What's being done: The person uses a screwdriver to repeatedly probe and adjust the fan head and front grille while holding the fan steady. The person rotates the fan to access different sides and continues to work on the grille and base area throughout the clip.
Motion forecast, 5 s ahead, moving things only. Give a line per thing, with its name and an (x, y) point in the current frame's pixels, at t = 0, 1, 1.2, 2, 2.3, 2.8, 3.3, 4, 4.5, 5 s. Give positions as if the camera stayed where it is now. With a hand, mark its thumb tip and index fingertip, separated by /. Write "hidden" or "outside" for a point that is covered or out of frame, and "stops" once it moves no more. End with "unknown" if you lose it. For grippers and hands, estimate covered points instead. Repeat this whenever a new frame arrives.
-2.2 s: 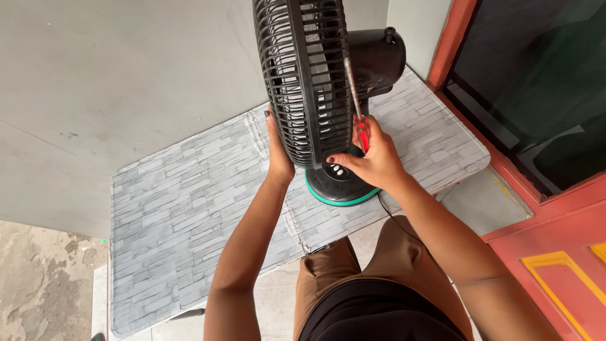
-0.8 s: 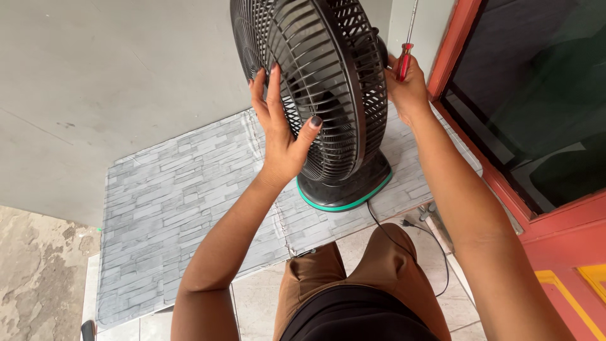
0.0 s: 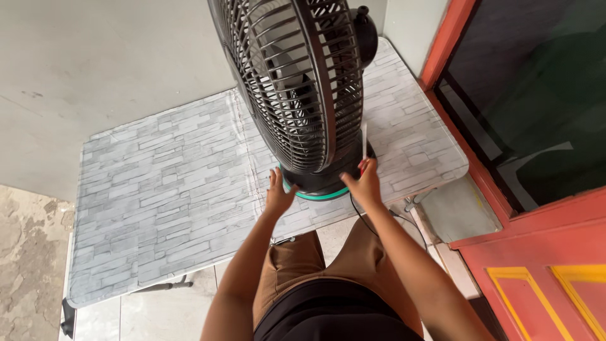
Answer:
black table fan with green-rimmed base: (308, 99) (308, 85) (310, 83) (315, 76) (316, 79) (307, 63) (297, 48) (296, 54) stops
red-handled screwdriver: (365, 154) (358, 144) (359, 141) (349, 145) (347, 145) (338, 120) (350, 114) (371, 49) stops
left hand: (301, 180)/(275, 160) (313, 189)/(288, 165) (311, 185)/(291, 159) (302, 145)/(278, 129) (304, 150)/(281, 134) (303, 146)/(275, 135) (282, 132)/(257, 124) (244, 17)/outside (244, 23)/outside (256, 32)/outside
right hand: (339, 171)/(365, 154) (344, 166)/(352, 124) (349, 158)/(347, 128) (326, 161)/(358, 126) (326, 164)/(353, 128) (329, 148)/(340, 116) (328, 128)/(350, 108) (331, 73)/(363, 64) (336, 80)/(358, 66) (340, 78)/(359, 63)

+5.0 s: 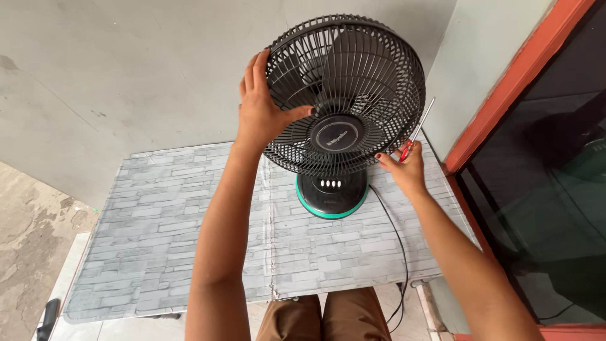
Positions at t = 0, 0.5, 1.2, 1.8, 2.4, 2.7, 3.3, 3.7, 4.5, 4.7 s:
red-handled screwdriver: (416, 134) (445, 74) (375, 55) (370, 48) (362, 43) (362, 39) (361, 38) (356, 45) (439, 78) (436, 83)
left hand: (315, 113)/(265, 50) (329, 81)/outside (342, 76)/(321, 21) (347, 78)/(315, 30) (347, 73)/(324, 15) (347, 73)/(323, 16) (347, 73)/(322, 17) (347, 71)/(322, 15) (375, 86)/(369, 14) (366, 84)/(365, 23)
right hand: (379, 155)/(400, 145) (438, 98)/(449, 89) (383, 72)/(397, 66) (373, 59)/(388, 56) (377, 53)/(390, 53) (365, 53)/(393, 54) (364, 53)/(391, 59) (370, 62)/(381, 61) (445, 92)/(458, 89) (442, 97)/(453, 96)

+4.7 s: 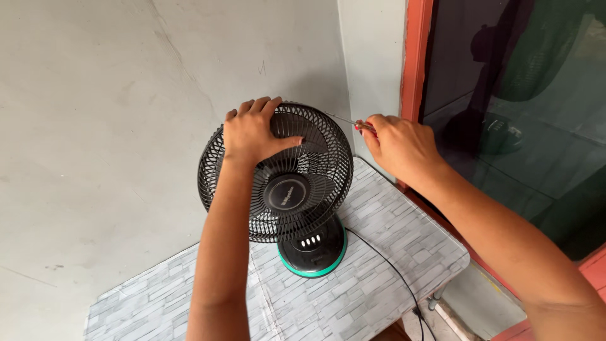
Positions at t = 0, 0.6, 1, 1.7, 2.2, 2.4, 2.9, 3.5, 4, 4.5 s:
black table fan with green-rimmed base: (289, 188) (286, 186) (286, 186) (288, 186) (288, 186) (286, 187) (286, 187) (294, 180) (301, 179) (302, 185)
red-handled screwdriver: (354, 123) (340, 125) (339, 128) (355, 122) (345, 128) (340, 130) (340, 127) (384, 137) (382, 130) (386, 146)
left hand: (301, 144)/(276, 99) (298, 144)/(273, 102) (299, 144)/(273, 102) (297, 145)/(273, 103) (300, 146)/(274, 104) (300, 146)/(274, 103) (297, 142)/(272, 100) (219, 132)/(201, 114) (218, 207)/(212, 193) (219, 201)/(207, 189)
right hand: (365, 132)/(372, 127) (347, 132)/(359, 132) (347, 140)/(361, 134) (365, 128)/(379, 134) (351, 133)/(368, 139) (344, 138)/(364, 145) (340, 135)/(361, 141) (365, 165)/(376, 154) (355, 162)/(372, 153) (358, 174)/(378, 170)

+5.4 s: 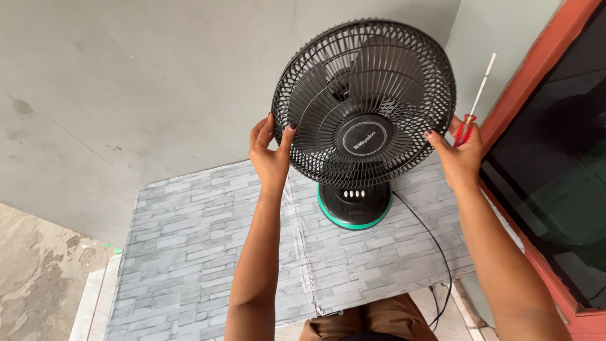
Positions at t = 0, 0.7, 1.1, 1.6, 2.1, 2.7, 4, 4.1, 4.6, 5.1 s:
red-handled screwdriver: (473, 107) (472, 103) (460, 46) (392, 2) (404, 0) (409, 25) (384, 50) (383, 53) (385, 52) (388, 46)
left hand: (292, 128)/(274, 116) (299, 128)/(274, 120) (323, 87)/(297, 59) (354, 58)/(326, 26) (358, 69)/(326, 41) (353, 71)/(332, 36) (360, 67)/(333, 36) stops
right hand: (428, 133)/(453, 125) (432, 130)/(456, 114) (442, 69)/(453, 61) (380, 52)/(397, 34) (378, 61)/(397, 41) (421, 41)/(434, 37) (390, 64)/(414, 62) (386, 69)/(411, 69) (389, 72)/(413, 71) (394, 59)/(418, 65)

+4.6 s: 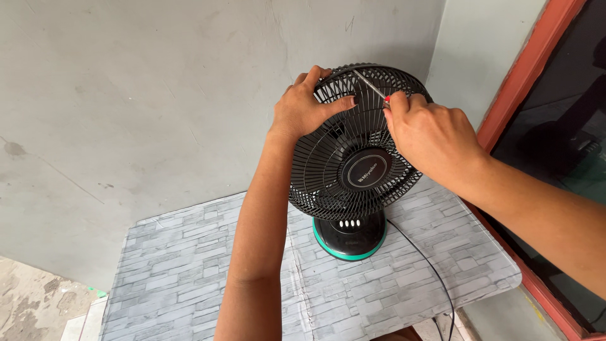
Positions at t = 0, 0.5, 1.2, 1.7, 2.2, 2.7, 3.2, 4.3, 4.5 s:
red-handled screwdriver: (382, 95) (384, 89) (382, 91) (382, 88) (378, 88) (383, 89) (381, 93) (373, 130) (376, 129)
left hand: (356, 105)/(326, 75) (357, 106)/(326, 76) (357, 106)/(324, 77) (357, 106)/(324, 76) (357, 107)/(324, 76) (356, 108)/(324, 76) (358, 102)/(327, 71) (340, 194)/(293, 155) (345, 191)/(294, 154)
right hand: (387, 113)/(410, 113) (391, 101)/(415, 106) (390, 101)/(412, 106) (401, 97)/(411, 96) (389, 113)/(406, 97) (385, 105)/(411, 100) (383, 107)/(405, 108) (386, 144)/(400, 130) (387, 143)/(402, 128)

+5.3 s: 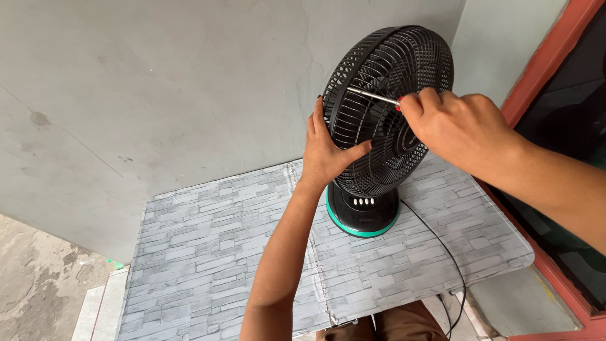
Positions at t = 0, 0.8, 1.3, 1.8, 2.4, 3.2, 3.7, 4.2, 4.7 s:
right hand: (420, 101)/(432, 106) (419, 111)/(438, 104) (415, 109)/(425, 113) (412, 112)/(429, 108) (417, 116)/(433, 100) (414, 112)/(435, 102) (412, 118)/(431, 105) (406, 112)/(427, 127) (410, 107)/(433, 119)

